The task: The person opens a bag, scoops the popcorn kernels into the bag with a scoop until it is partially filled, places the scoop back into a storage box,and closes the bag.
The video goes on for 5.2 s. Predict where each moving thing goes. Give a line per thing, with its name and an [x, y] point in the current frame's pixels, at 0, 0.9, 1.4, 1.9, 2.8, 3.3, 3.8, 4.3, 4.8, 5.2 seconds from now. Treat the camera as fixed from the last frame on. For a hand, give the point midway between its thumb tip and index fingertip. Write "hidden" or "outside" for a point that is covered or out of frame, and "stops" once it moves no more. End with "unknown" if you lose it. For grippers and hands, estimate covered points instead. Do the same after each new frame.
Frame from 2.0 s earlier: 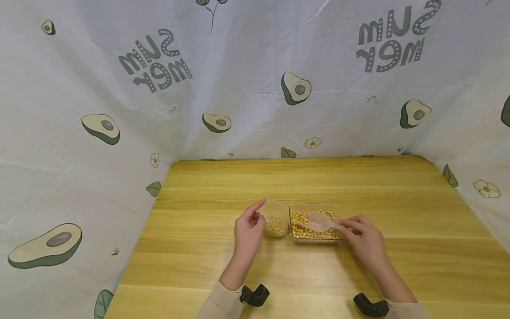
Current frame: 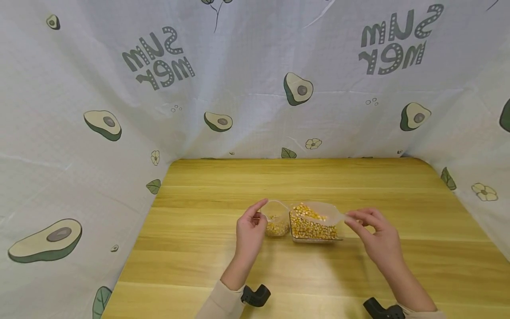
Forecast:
translucent plastic scoop: [325, 214] [311, 208] [305, 208] [304, 208] [307, 209] [308, 212] [316, 213] [330, 216] [336, 222] [338, 223]
right hand: [357, 220] [341, 210] [333, 210] [333, 208] [337, 210] [339, 216] [347, 216] [362, 220] [366, 224] [368, 224]

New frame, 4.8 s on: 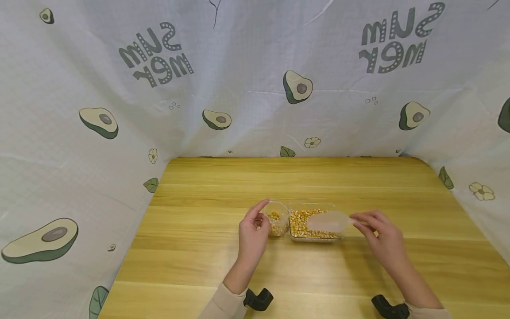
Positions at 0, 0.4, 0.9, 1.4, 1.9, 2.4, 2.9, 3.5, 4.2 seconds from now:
translucent plastic scoop: [335, 222] [337, 222] [331, 224] [323, 225] [319, 225] [320, 226] [320, 226] [322, 224] [324, 224]
right hand: [365, 223] [367, 223] [356, 224] [344, 228] [341, 229] [343, 230] [344, 231] [348, 230] [353, 229]

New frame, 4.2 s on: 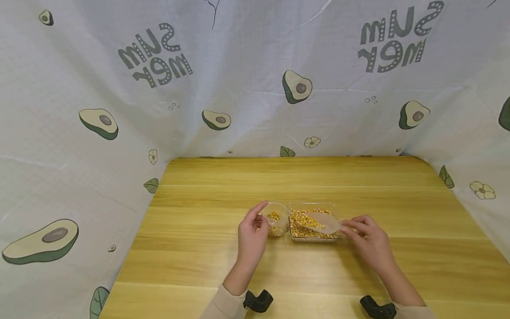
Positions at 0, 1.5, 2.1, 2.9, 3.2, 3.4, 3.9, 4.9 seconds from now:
translucent plastic scoop: [324, 223] [321, 212] [314, 209] [308, 209] [306, 209] [306, 209] [308, 209] [333, 211]
right hand: [353, 229] [352, 216] [343, 212] [336, 209] [332, 210] [333, 209] [335, 208] [364, 214]

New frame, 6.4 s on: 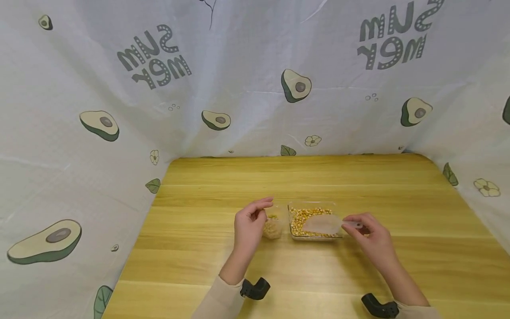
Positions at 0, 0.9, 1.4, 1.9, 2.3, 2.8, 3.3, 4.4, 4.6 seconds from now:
translucent plastic scoop: [329, 223] [336, 217] [330, 217] [328, 218] [327, 218] [321, 218] stops
right hand: [354, 226] [360, 221] [352, 222] [355, 221] [353, 222] [345, 225] [342, 225] [348, 226] [350, 226]

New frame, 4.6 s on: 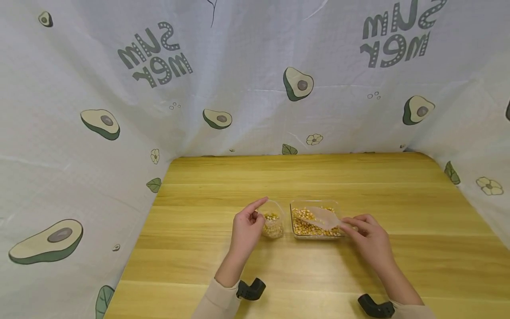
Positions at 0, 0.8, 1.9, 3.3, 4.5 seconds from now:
translucent plastic scoop: [325, 218] [328, 218] [316, 206] [302, 207] [302, 212]
right hand: [352, 225] [357, 224] [345, 211] [327, 207] [332, 216]

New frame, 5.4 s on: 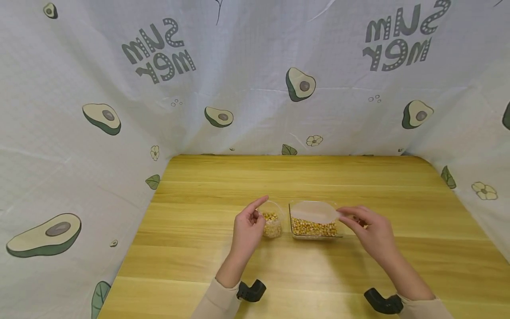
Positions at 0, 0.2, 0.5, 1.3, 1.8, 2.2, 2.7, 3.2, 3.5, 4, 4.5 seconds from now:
translucent plastic scoop: [318, 212] [323, 213] [330, 217] [338, 220] [337, 222] [330, 224] [324, 225] stops
right hand: [350, 218] [354, 219] [358, 222] [366, 223] [361, 221] [349, 226] [346, 229] [342, 228] [342, 228] [344, 230] [348, 230]

